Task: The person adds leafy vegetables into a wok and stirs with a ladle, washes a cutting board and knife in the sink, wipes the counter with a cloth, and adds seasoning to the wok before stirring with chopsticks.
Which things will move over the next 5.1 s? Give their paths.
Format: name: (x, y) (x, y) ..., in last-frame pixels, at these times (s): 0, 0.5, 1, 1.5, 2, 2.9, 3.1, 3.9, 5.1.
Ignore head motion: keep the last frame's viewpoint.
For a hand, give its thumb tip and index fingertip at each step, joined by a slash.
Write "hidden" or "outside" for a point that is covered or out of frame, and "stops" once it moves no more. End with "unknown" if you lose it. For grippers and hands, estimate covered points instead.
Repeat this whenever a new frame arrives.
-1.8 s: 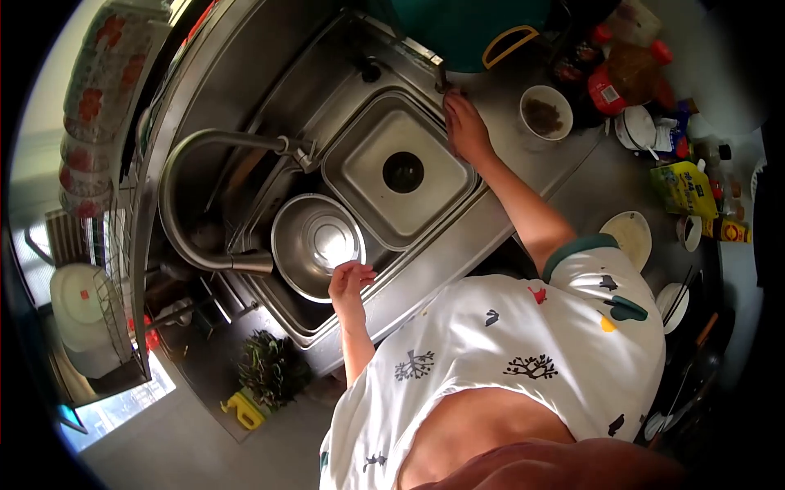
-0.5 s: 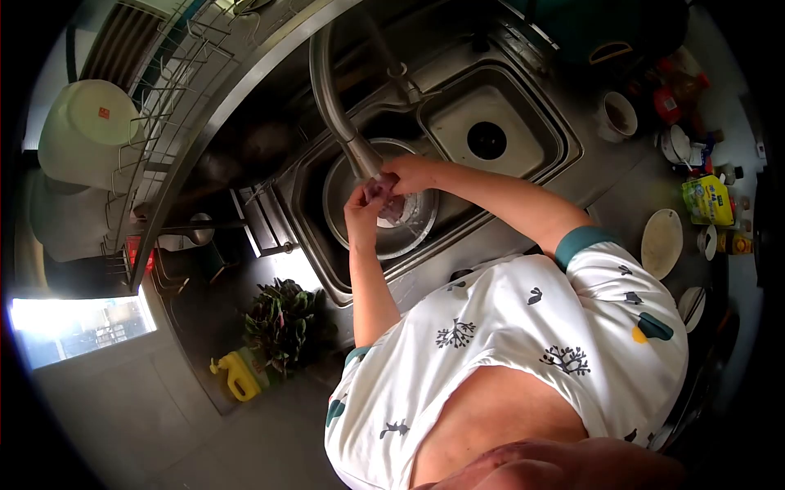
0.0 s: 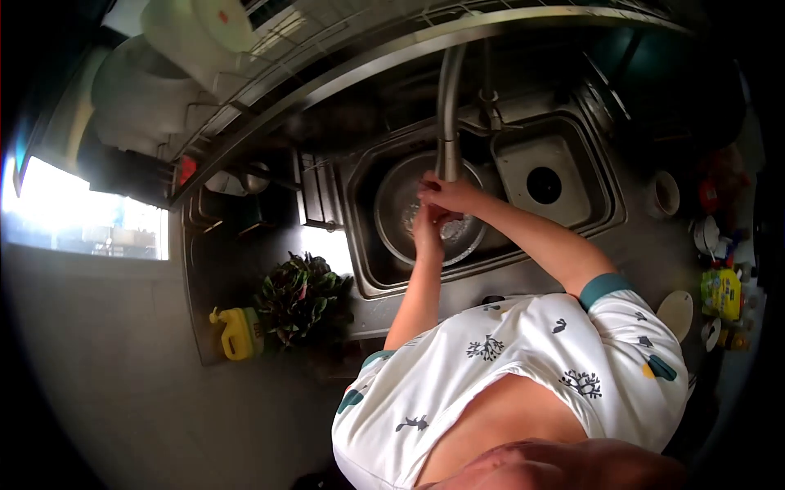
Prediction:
small mauve dishcloth: (432, 203) (459, 197) (438, 204) hidden hidden (458, 205) (457, 203) (485, 212) (457, 230)
left hand: (419, 201)/(434, 200) (457, 188)/(461, 178) (410, 198)/(419, 201) (424, 183)/(438, 177) (421, 192)/(446, 194) (449, 197)/(461, 195) (446, 194)/(459, 192) (500, 214)/(493, 214) (456, 240)/(452, 221)
right hand: (422, 195)/(425, 192) (456, 192)/(451, 179) (428, 188)/(429, 180) (434, 190)/(440, 184) (439, 190)/(439, 182) (513, 111)/(517, 107) (511, 121)/(522, 124) (463, 188)/(466, 188) (471, 231)/(469, 223)

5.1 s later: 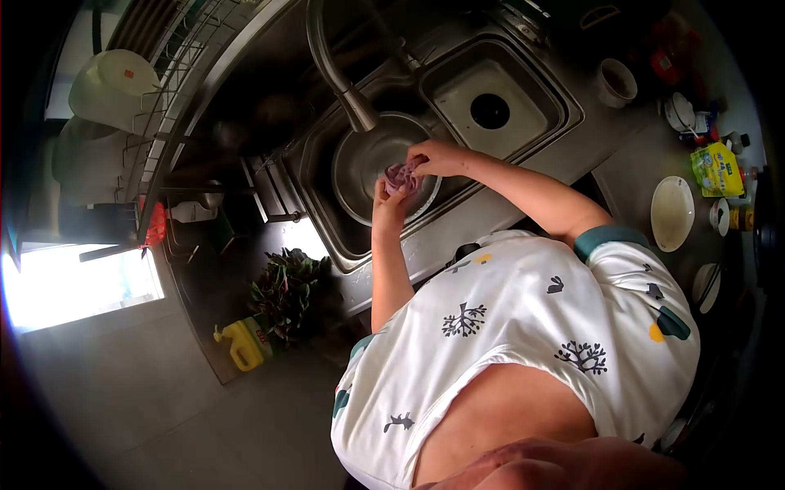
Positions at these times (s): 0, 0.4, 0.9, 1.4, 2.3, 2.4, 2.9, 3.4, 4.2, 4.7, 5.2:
small mauve dishcloth: (401, 176) (416, 176) (266, 241) (170, 237) hidden hidden hidden hidden hidden hidden hidden
yellow seasoning pouch: (718, 170) (718, 170) (718, 170) (718, 170) (718, 170) (718, 170) (718, 170) (717, 176) (695, 358) (682, 366) (682, 357)
small white pouch cap: hidden hidden hidden hidden hidden hidden (741, 168) hidden hidden (691, 349) (690, 352)
left hand: (402, 186)/(395, 170) (396, 202)/(370, 180) (244, 249)/(241, 242) (165, 202)/(166, 199) (640, 342)/(637, 335) (646, 346)/(647, 339) (706, 207)/(704, 200) (712, 159)/(709, 147) (698, 335)/(699, 335) (692, 346)/(692, 346) (690, 340)/(691, 338)
right hand: (414, 173)/(411, 167) (412, 170)/(415, 164) (434, 169)/(431, 165) (497, 216)/(496, 212) (608, 391)/(606, 389) (609, 394)/(609, 391) (647, 348)/(645, 344) (687, 315)/(685, 310) (706, 351)/(707, 356) (697, 372)/(702, 370) (700, 372)/(705, 367)

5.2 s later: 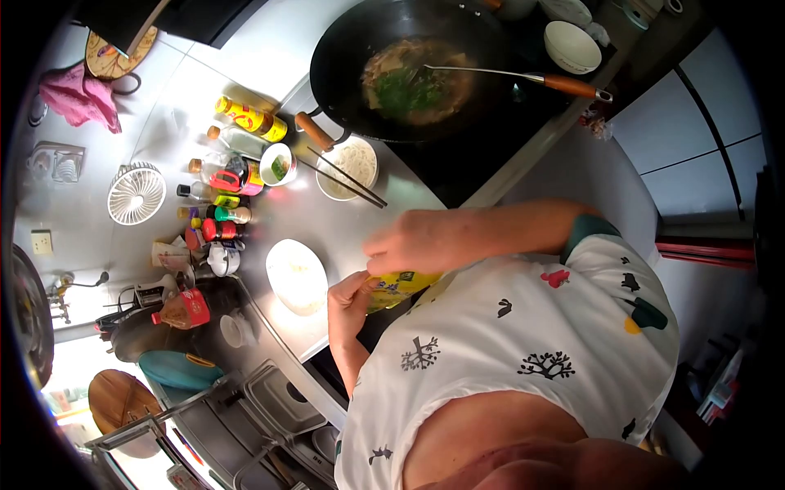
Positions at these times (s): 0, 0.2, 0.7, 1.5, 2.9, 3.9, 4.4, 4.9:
yellow seasoning pouch: (397, 289) (377, 291) (316, 291) (322, 269) (334, 264) stops
small white pouch cap: (403, 240) (407, 234) (416, 222) stops
metal ladle with wooden handle: (513, 75) (513, 75) (513, 75) (501, 79) (538, 72) (510, 79) (489, 72) (490, 64)
left hand: (374, 279)/(374, 272) (338, 293)/(338, 288) (275, 303)/(270, 293) (279, 280)/(277, 274) (291, 270)/(289, 263) (294, 264)/(293, 259) stops
right hand: (394, 268)/(381, 262) (409, 231)/(403, 225) (503, 141)/(506, 131) (560, 93)/(543, 72) (595, 95)/(582, 73) (565, 98)/(553, 79) (539, 89)/(527, 70) (541, 86)/(531, 69)

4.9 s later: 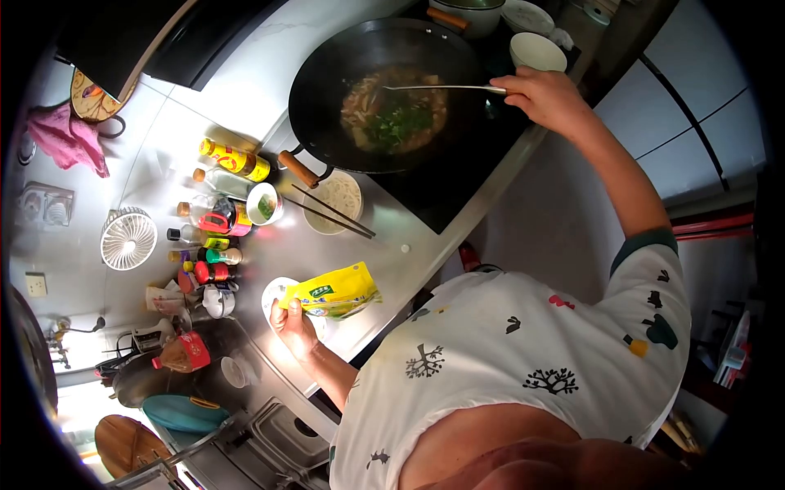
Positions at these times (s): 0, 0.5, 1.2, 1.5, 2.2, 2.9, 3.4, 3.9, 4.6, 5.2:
yellow seasoning pouch: (334, 292) (335, 292) (352, 264) (409, 204) (506, 79) (495, 77) (492, 72) (484, 81) (494, 84) (379, 227)
metal ladle with wooden handle: (460, 87) (477, 98) (478, 75) (481, 83) stops
left hand: (293, 300)/(291, 297) (294, 301)/(292, 295) (307, 272)/(302, 260) (346, 214)/(344, 195) (433, 251)/(440, 248) (387, 269)/(394, 265) (392, 265)/(401, 262) (394, 265)/(402, 263) (404, 259)/(412, 257) (319, 265)/(321, 245)
right hand: (510, 102)/(499, 86) (530, 108)/(516, 89) (528, 88)/(514, 72) (494, 186)/(479, 152) (538, 126)/(541, 100) (525, 110)/(526, 88) (522, 109)/(521, 88) (516, 110)/(516, 89) (527, 115)/(528, 94) (440, 257)/(423, 243)

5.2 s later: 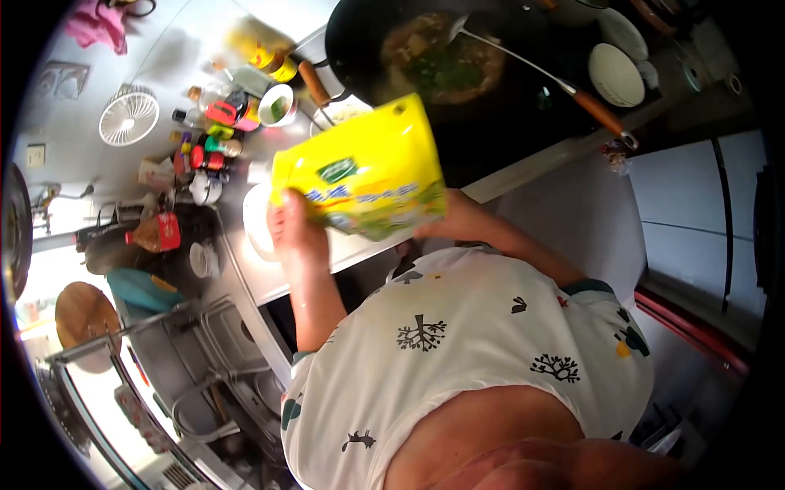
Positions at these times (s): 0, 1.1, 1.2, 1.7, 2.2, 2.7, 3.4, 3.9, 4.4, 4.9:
yellow seasoning pouch: (364, 175) (277, 267) (276, 260) (226, 237) (199, 174) (217, 164) (225, 159) (219, 153) stops
metal ladle with wooden handle: (546, 75) (546, 75) (546, 75) (546, 75) (546, 75) (546, 75) outside outside (590, 71) (502, 43)
left hand: (286, 195)/(297, 173) (271, 250)/(274, 244) (267, 246)/(271, 241) (242, 217)/(245, 213) (188, 183)/(195, 173) (208, 175)/(211, 173) (205, 180)/(207, 181) (211, 175)/(206, 184) (213, 204)/(210, 211) (249, 251)/(244, 252)
right hand: (423, 226)/(412, 205) (281, 238)/(275, 224) (270, 239)/(268, 220) (229, 229)/(229, 213) (305, 231)/(311, 224) (579, 148)/(595, 131) outside outside (668, 99)/(663, 76) (551, 65)/(555, 52)

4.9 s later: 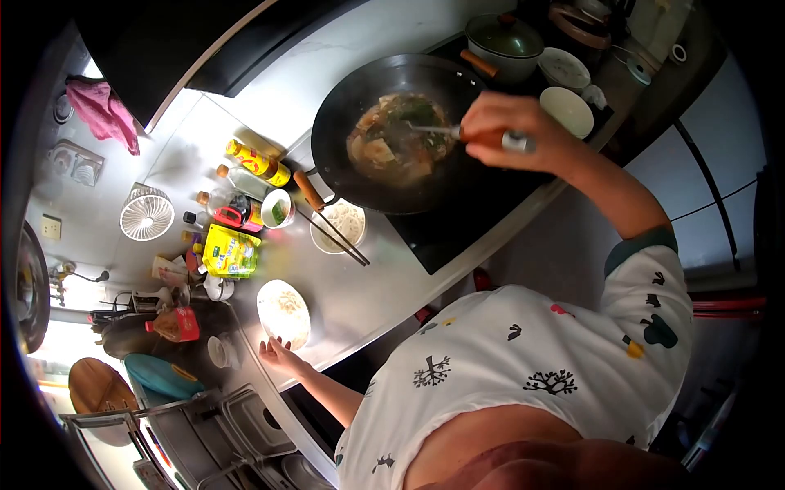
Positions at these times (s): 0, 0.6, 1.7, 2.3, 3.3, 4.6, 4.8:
metal ladle with wooden handle: (451, 130) (463, 88) (457, 146) (444, 97) (461, 168) (471, 188) (476, 176)
left hand: (268, 339)/(263, 340) (278, 347)/(276, 345) (284, 320)/(284, 317) (292, 334)/(292, 331) (293, 309)/(295, 306) (311, 300)/(313, 297) (314, 297)/(317, 295)
right hand: (481, 147)/(482, 136) (491, 52)/(491, 55) (496, 176)/(490, 171) (476, 81)/(473, 78) (505, 198)/(503, 193) (517, 225)/(520, 223) (523, 212)/(524, 205)

